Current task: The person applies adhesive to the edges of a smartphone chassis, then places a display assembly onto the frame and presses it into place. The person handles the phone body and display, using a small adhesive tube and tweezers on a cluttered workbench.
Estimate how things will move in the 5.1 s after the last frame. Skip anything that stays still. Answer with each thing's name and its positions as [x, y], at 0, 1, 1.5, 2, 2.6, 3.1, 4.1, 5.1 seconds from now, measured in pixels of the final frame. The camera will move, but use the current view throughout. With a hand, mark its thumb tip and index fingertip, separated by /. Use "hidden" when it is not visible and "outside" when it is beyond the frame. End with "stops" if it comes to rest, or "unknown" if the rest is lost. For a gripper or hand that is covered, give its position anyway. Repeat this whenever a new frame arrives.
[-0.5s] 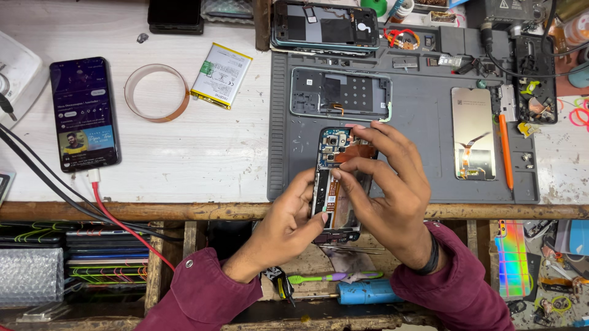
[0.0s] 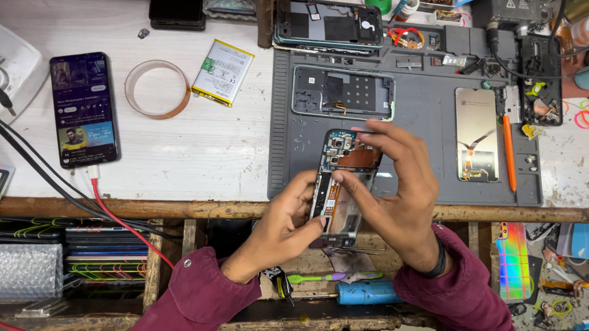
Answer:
open smartphone chassis with exposed circuit board: [345, 187] [321, 198] [323, 199] [332, 202] [327, 202] [329, 203] [329, 197] [332, 198]
left hand: [320, 221]/[332, 177] [313, 191]/[300, 201] [318, 202]/[298, 212] [324, 211]/[311, 210] [327, 210]/[313, 210] [325, 210]/[312, 211] [320, 197]/[310, 196] [326, 205]/[316, 200]
right hand: [337, 173]/[365, 137] [328, 192]/[341, 155] [327, 205]/[349, 160] [335, 212]/[350, 164] [333, 204]/[341, 164] [331, 203]/[335, 160] [333, 197]/[336, 161] [331, 198]/[348, 143]

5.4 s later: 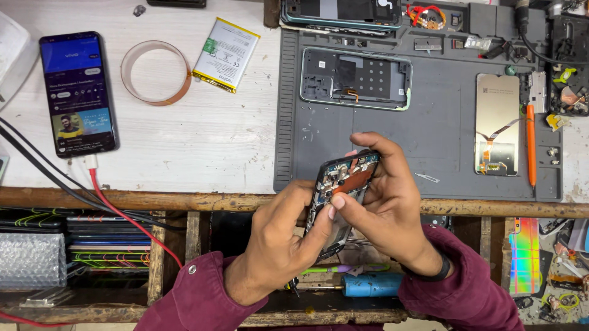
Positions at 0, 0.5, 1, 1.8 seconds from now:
open smartphone chassis with exposed circuit board: [338, 203] [336, 205] [327, 200] [292, 176]
left hand: [331, 208]/[325, 198] [329, 208]/[319, 203] [318, 192]/[310, 194] [277, 171]/[275, 158]
right hand: [338, 198]/[360, 137] [339, 200]/[359, 145] [332, 194]/[360, 126] [331, 201]/[340, 171]

